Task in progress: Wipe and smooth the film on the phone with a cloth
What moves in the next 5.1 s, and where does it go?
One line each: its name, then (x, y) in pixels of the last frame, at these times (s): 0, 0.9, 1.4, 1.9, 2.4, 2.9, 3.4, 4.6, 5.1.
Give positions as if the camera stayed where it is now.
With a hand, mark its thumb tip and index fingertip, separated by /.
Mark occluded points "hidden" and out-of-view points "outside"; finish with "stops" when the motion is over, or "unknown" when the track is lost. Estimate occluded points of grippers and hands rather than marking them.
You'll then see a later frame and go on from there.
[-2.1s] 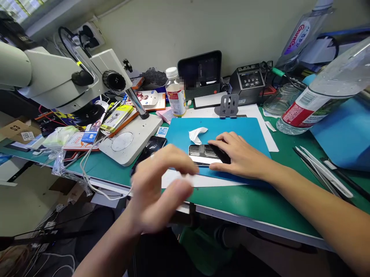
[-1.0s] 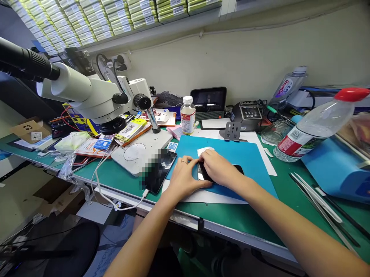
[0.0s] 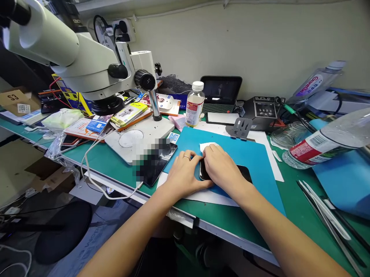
clear black-edged screen protector: (224, 172) (225, 172) (225, 172) (224, 172) (224, 172) (225, 174) (222, 171) (230, 164) (243, 150)
right hand: (208, 156)/(203, 160) (210, 154)/(204, 159) (210, 153)/(204, 159) (210, 152)/(206, 159) (211, 153)/(207, 158) (216, 154)/(210, 157) (228, 191)/(221, 165) (237, 178)/(232, 156) (245, 154)/(244, 143)

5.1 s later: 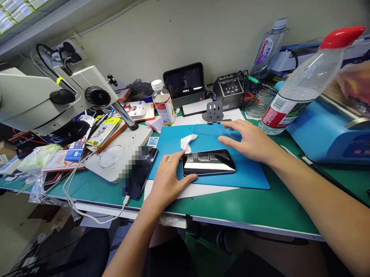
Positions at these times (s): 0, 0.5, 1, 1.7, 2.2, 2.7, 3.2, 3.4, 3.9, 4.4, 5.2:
white wiping cloth: (187, 142) (187, 142) (192, 138) (188, 156) (184, 151) (186, 152) (181, 154) (185, 161) (184, 159) (187, 157) (215, 155)
left hand: (192, 172)/(186, 151) (193, 171)/(187, 151) (187, 139)/(190, 139) (188, 163)/(188, 157) (201, 172)/(189, 152) (206, 172)/(190, 153) (208, 175)/(191, 155) (206, 188)/(191, 161) (202, 183)/(192, 160) (210, 183)/(196, 157) (263, 197)/(228, 156)
right hand: (219, 137)/(218, 125) (226, 124)/(226, 123) (211, 147)/(207, 140) (203, 173)/(196, 148) (203, 171)/(195, 146) (204, 168)/(196, 145) (203, 170)/(195, 149) (204, 171)/(197, 150) (210, 159)/(198, 146) (227, 144)/(199, 145) (238, 132)/(201, 139)

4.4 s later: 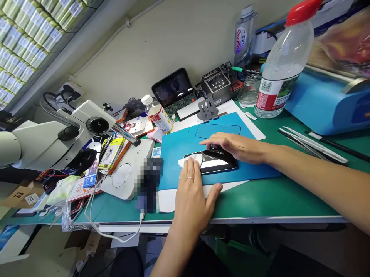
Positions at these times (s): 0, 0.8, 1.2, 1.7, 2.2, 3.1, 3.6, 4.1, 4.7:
white wiping cloth: (191, 160) (219, 152) (226, 163) (226, 166) (203, 162) (200, 160) (224, 162) (220, 161) (212, 165)
left hand: (217, 183)/(198, 159) (275, 186)/(229, 150) (266, 194)/(231, 162) (259, 189)/(238, 164) (208, 183)/(211, 165) (214, 175)/(205, 157) (247, 179)/(229, 158) (249, 182)/(221, 158) (251, 192)/(218, 164)
right hand: (220, 141)/(198, 146) (228, 126)/(199, 140) (227, 128)/(199, 140) (228, 134)/(200, 142) (221, 143)/(207, 156) (220, 135)/(200, 145) (219, 138)/(205, 150) unknown

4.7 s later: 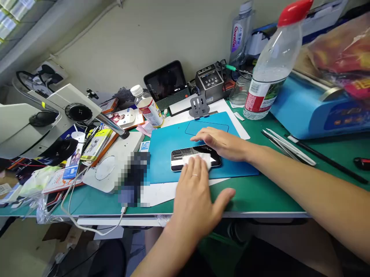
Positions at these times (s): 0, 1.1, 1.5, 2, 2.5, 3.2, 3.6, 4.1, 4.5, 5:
white wiping cloth: (198, 159) (174, 155) (201, 148) (173, 158) (205, 151) (198, 146) (191, 153) (204, 154) (203, 157) (192, 157)
left hand: (230, 185)/(203, 158) (193, 169)/(178, 153) (227, 165)/(209, 144) (191, 171)/(180, 154) (246, 178)/(208, 145) (249, 168)/(204, 142) (236, 177)/(199, 148) (252, 180)/(212, 149) (253, 187)/(211, 152) (220, 172)/(198, 151)
right hand: (205, 134)/(189, 143) (195, 168)/(186, 144) (196, 140)/(187, 141) (192, 153)/(183, 155) (199, 139)/(188, 146) (200, 133)/(190, 142) (200, 130)/(191, 142) (205, 129)/(192, 142) stops

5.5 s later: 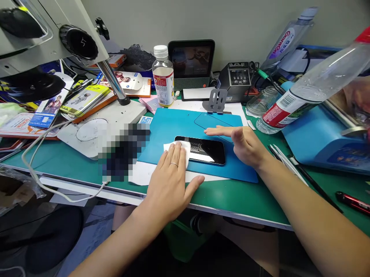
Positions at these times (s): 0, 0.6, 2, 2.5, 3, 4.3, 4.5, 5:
white wiping cloth: (178, 150) (183, 142) (214, 153) (217, 141) (181, 143) (179, 145) (181, 140) (190, 136)
left hand: (203, 172)/(186, 146) (206, 169)/(188, 142) (243, 190)/(223, 155) (240, 167)/(219, 140) (198, 169)/(187, 142) (203, 173)/(184, 143) (205, 165)/(185, 138) (218, 158)/(195, 133)
right hand: (237, 129)/(206, 136) (240, 126)/(207, 134) (245, 126)/(209, 134) (244, 125)/(209, 135) (242, 126)/(209, 135) (235, 126)/(206, 135) (236, 125)/(207, 134) (242, 124)/(208, 134)

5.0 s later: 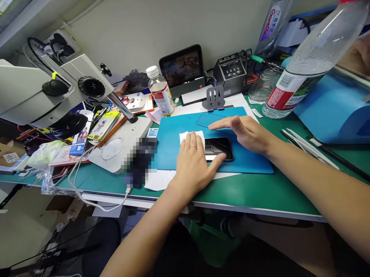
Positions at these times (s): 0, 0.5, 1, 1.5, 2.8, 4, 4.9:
white wiping cloth: (193, 138) (225, 142) (189, 157) (185, 141) (185, 153) (203, 157) (218, 141)
left hand: (224, 154)/(198, 134) (273, 172)/(230, 139) (224, 193)/(194, 156) (209, 159)/(190, 139) (206, 173)/(190, 148) (239, 196)/(209, 156) (255, 160)/(223, 138)

